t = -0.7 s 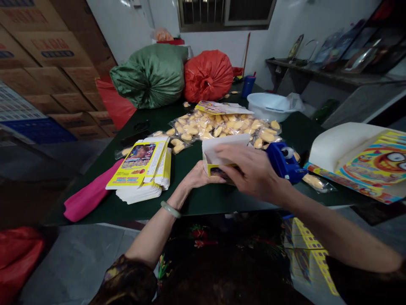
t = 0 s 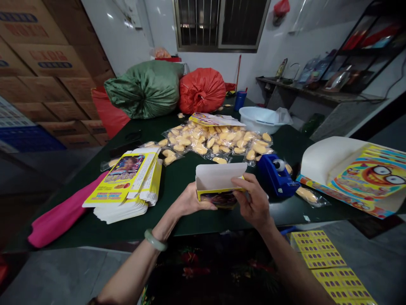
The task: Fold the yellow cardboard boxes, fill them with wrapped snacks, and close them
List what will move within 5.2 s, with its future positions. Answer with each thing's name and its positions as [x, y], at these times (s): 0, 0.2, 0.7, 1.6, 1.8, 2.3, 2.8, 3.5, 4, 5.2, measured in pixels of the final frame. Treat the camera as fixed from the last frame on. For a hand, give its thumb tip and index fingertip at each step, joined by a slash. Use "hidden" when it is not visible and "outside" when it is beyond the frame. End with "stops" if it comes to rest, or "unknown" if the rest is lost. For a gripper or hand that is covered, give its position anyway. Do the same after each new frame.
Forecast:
yellow printed cardboard box: [220, 186] [220, 185] [222, 185] [215, 189] [215, 190] [210, 193] [208, 191] [210, 194] [212, 190] [204, 190]
left hand: [219, 209]/[218, 184] [209, 207]/[186, 177] [202, 183]/[212, 183] [195, 176]/[202, 179] [206, 181]/[205, 179] [200, 180]/[204, 178] [198, 181]/[203, 181] [209, 191]/[203, 182] [212, 189]/[209, 179] [205, 188]/[201, 182]
right hand: [236, 192]/[232, 183] [235, 190]/[231, 182] [234, 192]/[239, 181] [236, 191]/[231, 181] [237, 187]/[234, 181] [230, 186]/[223, 183] [225, 193]/[222, 184] [218, 193]/[224, 181] [219, 188]/[220, 184] [289, 169]/[294, 173]

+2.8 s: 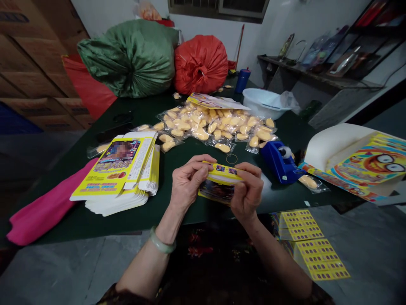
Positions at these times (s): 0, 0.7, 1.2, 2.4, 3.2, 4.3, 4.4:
yellow printed cardboard box: [220, 181] [222, 185] [224, 180] [214, 180] [217, 182] [210, 182] [210, 182]
left hand: [209, 170]/[213, 171] [219, 181]/[213, 172] [222, 179]/[219, 168] [214, 178]/[211, 172] [214, 177]/[211, 173] [212, 181]/[205, 175] [211, 181]/[207, 170]
right hand: [239, 183]/[236, 174] [231, 184]/[240, 170] [231, 178]/[234, 174] [293, 157]/[299, 160] [290, 188]/[292, 195] [215, 175]/[228, 163] [215, 174]/[228, 164]

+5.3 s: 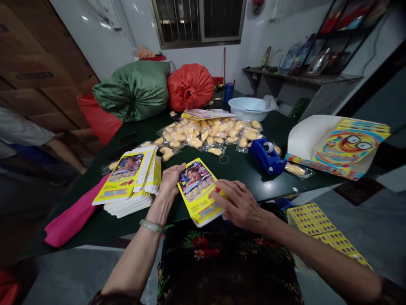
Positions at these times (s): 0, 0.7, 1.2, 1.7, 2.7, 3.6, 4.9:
yellow printed cardboard box: [200, 191] [187, 174] [186, 167] [196, 169] [197, 170] [201, 176] [195, 167]
large handful of wrapped yellow snacks: hidden hidden [242, 126] [224, 118] [216, 108] [215, 132] [200, 141]
right hand: [222, 204]/[212, 195] [218, 141]/[215, 149] [239, 133]/[242, 127] [227, 121]/[229, 110] [224, 113]/[227, 100] [229, 129]/[212, 125] [199, 137]/[208, 142]

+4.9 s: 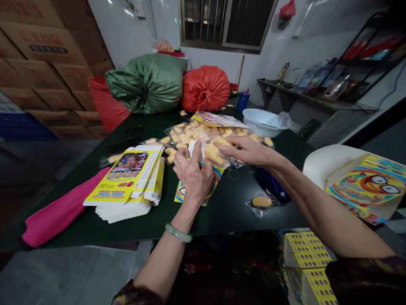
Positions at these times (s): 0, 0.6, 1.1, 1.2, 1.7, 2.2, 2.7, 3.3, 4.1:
yellow printed cardboard box: [204, 180] [206, 180] [199, 185] [199, 184] [191, 184] [197, 181] [197, 189] [203, 182] [203, 185]
large handful of wrapped yellow snacks: [216, 153] [216, 146] [200, 167] [200, 169] hidden hidden hidden hidden hidden
small handful of wrapped yellow snacks: hidden hidden hidden hidden hidden [220, 147] [193, 173] hidden hidden
single wrapped yellow snack: [261, 202] [261, 202] [261, 202] [261, 202] [261, 202] [261, 202] [261, 202] [261, 202] [200, 168]
left hand: [204, 159]/[199, 141] [202, 168]/[191, 146] [198, 170]/[187, 156] [195, 170]/[184, 157] [180, 176]/[174, 167] [184, 169]/[179, 161] [182, 181]/[173, 165] [191, 171]/[194, 174] [190, 172]/[180, 165]
right hand: [216, 150]/[224, 156] [223, 143]/[227, 136] [207, 166]/[201, 157] [206, 163]/[196, 154] [215, 168]/[217, 163] [225, 156]/[227, 162] [201, 171]/[202, 171] [256, 187]/[247, 178] [206, 164]/[206, 167]

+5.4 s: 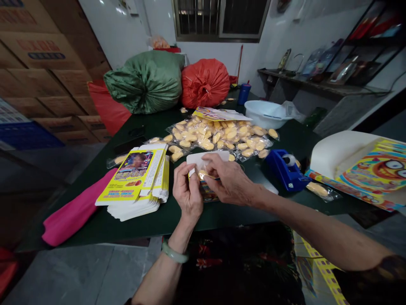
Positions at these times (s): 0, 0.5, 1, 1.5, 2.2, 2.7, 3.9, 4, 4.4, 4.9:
yellow printed cardboard box: [207, 180] [208, 180] [212, 178] [211, 180] [211, 184] [215, 189] [213, 190] [214, 190] [215, 190] [209, 181]
left hand: [192, 174]/[195, 166] [192, 174]/[194, 163] [191, 171]/[200, 166] [199, 162]/[193, 161] [204, 166]/[202, 165] [205, 178]/[206, 179] [212, 192]/[208, 184] [211, 191]/[209, 183] [215, 190]/[212, 184] [199, 177]/[202, 175]
right hand: [206, 176]/[202, 165] [209, 181]/[199, 181] [241, 163]/[236, 149] [225, 167]/[224, 159] [223, 169]/[222, 167] [229, 179]/[230, 181] [228, 186]/[231, 182] [228, 186]/[230, 181] [228, 185]/[228, 184] [304, 164]/[301, 162]

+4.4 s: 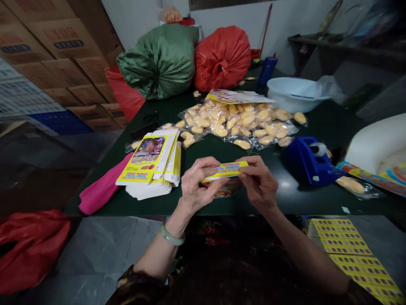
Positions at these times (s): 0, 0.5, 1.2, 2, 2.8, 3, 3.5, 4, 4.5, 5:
yellow printed cardboard box: [226, 178] [220, 169] [218, 168] [218, 167] [215, 173] stops
left hand: [227, 178]/[223, 172] [210, 164]/[213, 162] [210, 165]/[209, 166] [214, 167]/[208, 165] stops
right hand: [241, 173]/[241, 172] [341, 154]/[336, 152] [337, 161]/[347, 167] [315, 188]/[314, 196] [239, 173]/[234, 172] [230, 170]/[227, 171] [223, 167]/[222, 170] [220, 166]/[234, 145] [217, 164]/[231, 150] [217, 177]/[227, 158]

